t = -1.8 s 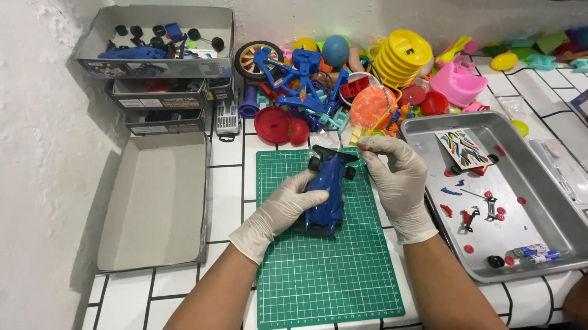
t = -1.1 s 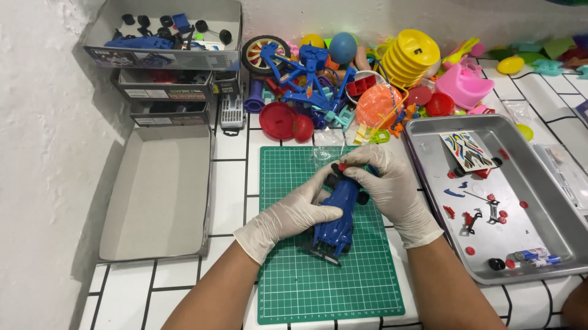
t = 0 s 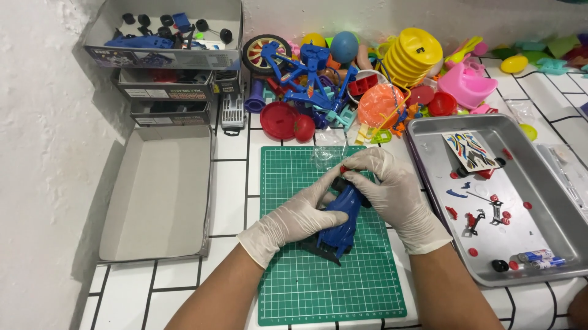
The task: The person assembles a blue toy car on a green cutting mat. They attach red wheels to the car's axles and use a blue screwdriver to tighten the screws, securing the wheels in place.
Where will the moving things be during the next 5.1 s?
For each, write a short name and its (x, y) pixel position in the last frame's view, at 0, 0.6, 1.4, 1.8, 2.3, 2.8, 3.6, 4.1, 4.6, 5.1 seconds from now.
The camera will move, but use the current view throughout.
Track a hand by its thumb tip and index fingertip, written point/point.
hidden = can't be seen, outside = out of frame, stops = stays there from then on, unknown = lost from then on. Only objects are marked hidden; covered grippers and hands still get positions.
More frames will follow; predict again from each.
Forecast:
blue toy car: (342, 215) (343, 217) (343, 214) (328, 178) (295, 150) (288, 147) stops
small red wheel: (344, 170) (342, 170) (340, 167) (360, 160) (344, 169) (335, 172) (332, 171) (336, 167) stops
left hand: (350, 222)/(346, 166) (355, 225)/(349, 167) (350, 221)/(344, 162) (336, 177)/(311, 132) (307, 151)/(271, 125) (295, 143)/(275, 123) (293, 145)/(278, 129) (305, 149)/(298, 143) (314, 153)/(302, 142) (315, 156)/(303, 145)
right hand: (341, 173)/(341, 163) (344, 172)/(339, 162) (341, 171)/(339, 161) (359, 160)/(359, 153) (342, 175)/(343, 159) (332, 177)/(334, 162) (332, 176)/(332, 164) (336, 173)/(339, 162) (341, 163)/(346, 159) (334, 168)/(338, 164)

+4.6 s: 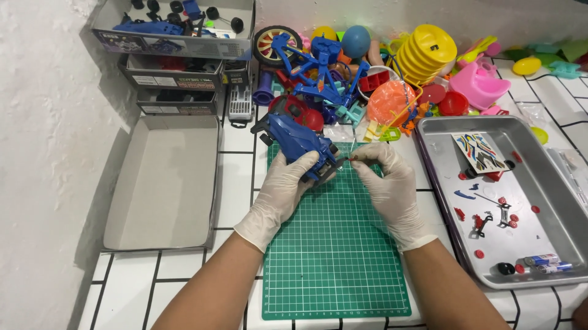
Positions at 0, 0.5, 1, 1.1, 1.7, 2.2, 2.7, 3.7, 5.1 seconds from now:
blue toy car: (297, 142) (299, 143) (300, 142) (300, 142) (299, 143) (298, 141) (296, 140) (299, 142) (310, 149)
right hand: (350, 161)/(355, 157) (343, 165)/(348, 162) (345, 164)/(348, 150) (345, 164)/(349, 150) (343, 165)/(347, 151) (343, 163)/(350, 151) (346, 161)/(348, 146) (402, 154)/(411, 136) (515, 219)/(514, 223)

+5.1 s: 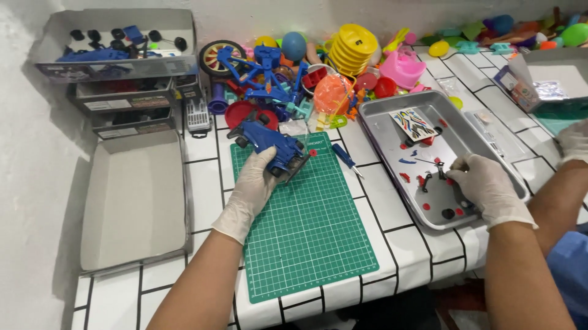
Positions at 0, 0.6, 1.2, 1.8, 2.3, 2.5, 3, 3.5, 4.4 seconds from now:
blue toy car: (268, 144) (269, 143) (270, 143) (271, 143) (269, 142) (262, 139) (273, 145) (280, 151) (280, 150)
small red wheel: (312, 153) (310, 145) (311, 146) (312, 145) (310, 143) (303, 139) (315, 150) (319, 165) (319, 164)
small red wheel: hidden (312, 180) (293, 180) (293, 180) (291, 176) (287, 174) (291, 183) (288, 191) (289, 191)
left hand: (274, 148)/(279, 136) (281, 149)/(276, 137) (285, 148)/(281, 134) (288, 148)/(279, 134) (280, 147)/(276, 135) (276, 145)/(273, 136) (284, 151)/(281, 141) (287, 150)/(283, 146) (283, 154)/(286, 142)
right hand: (451, 174)/(451, 177) (311, 185)/(305, 168) (297, 184)/(296, 171) (295, 185)/(294, 172) (293, 187)/(296, 174) (294, 186)/(302, 177) (310, 170)/(311, 160) (359, 160)/(357, 145) (437, 173)/(431, 171)

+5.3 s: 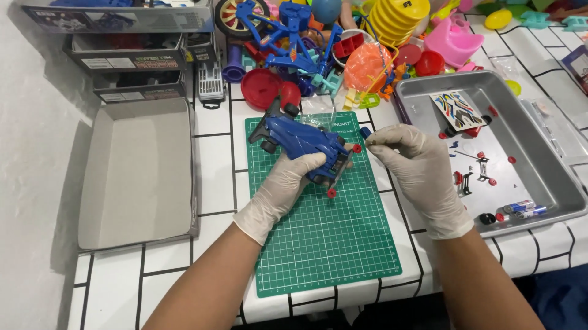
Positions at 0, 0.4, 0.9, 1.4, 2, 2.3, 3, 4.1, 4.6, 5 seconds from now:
left hand: (338, 153)/(333, 134) (335, 157)/(325, 132) (341, 159)/(324, 130) (340, 159)/(325, 132) (348, 163)/(327, 135) (349, 161)/(322, 132) (347, 161)/(321, 129) (348, 161)/(325, 134) stops
right hand: (367, 149)/(371, 140) (361, 150)/(365, 146) (360, 148)/(364, 144) (358, 148)/(361, 146) stops

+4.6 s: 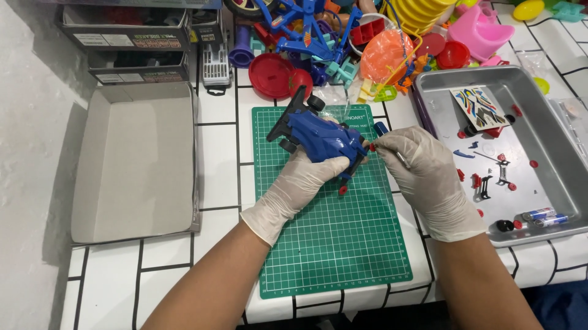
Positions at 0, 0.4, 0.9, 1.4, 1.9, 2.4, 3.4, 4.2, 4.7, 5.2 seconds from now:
small red wheel: (372, 147) (372, 147) (372, 146) (371, 145) (372, 145) (371, 147) (365, 140) stops
blue screwdriver: (381, 128) (381, 128) (381, 128) (381, 128) (381, 128) (381, 128) (384, 133) (406, 129) stops
left hand: (363, 159)/(337, 129) (363, 159)/(337, 127) (364, 160)/(334, 127) (363, 158)/(336, 121) (361, 159)/(335, 123) (361, 160)/(334, 126) (371, 155)/(345, 121) (367, 152)/(345, 121) (354, 148)/(345, 126) (356, 150)/(342, 126)
right hand: (377, 144)/(378, 146) (378, 145)/(381, 147) (379, 147)/(380, 145) (377, 147)/(377, 146) (378, 149)/(380, 141) (379, 147)/(378, 146) (381, 140)/(388, 132) (403, 131)/(433, 106) (399, 130)/(426, 106) (401, 129)/(425, 106)

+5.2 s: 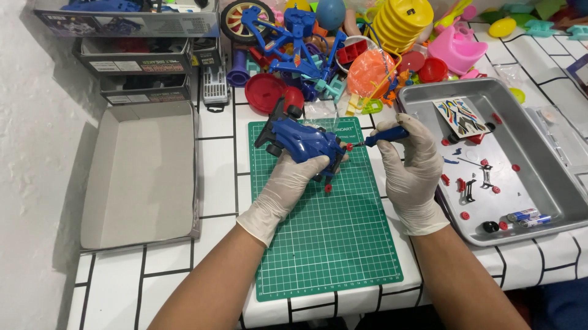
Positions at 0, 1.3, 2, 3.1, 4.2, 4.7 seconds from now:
blue toy car: (304, 142) (303, 140) (302, 141) (282, 133) (274, 128) (276, 131)
small red wheel: (349, 147) (348, 145) (347, 145) (330, 152) stops
small red wheel: (328, 188) (328, 186) (326, 186) (316, 173) (310, 167) (312, 169)
blue screwdriver: (382, 137) (382, 138) (380, 138) (361, 151) hidden hidden
left hand: (342, 157)/(330, 136) (338, 155)/(321, 131) (340, 155)/(332, 136) (317, 134)/(292, 121) (311, 128)/(288, 112) (307, 133)/(286, 114)
right hand: (382, 137)/(401, 115) (387, 139)/(398, 120) (381, 139)/(393, 119) (363, 146)/(368, 132) (340, 160)/(342, 153) (341, 162)/(341, 157)

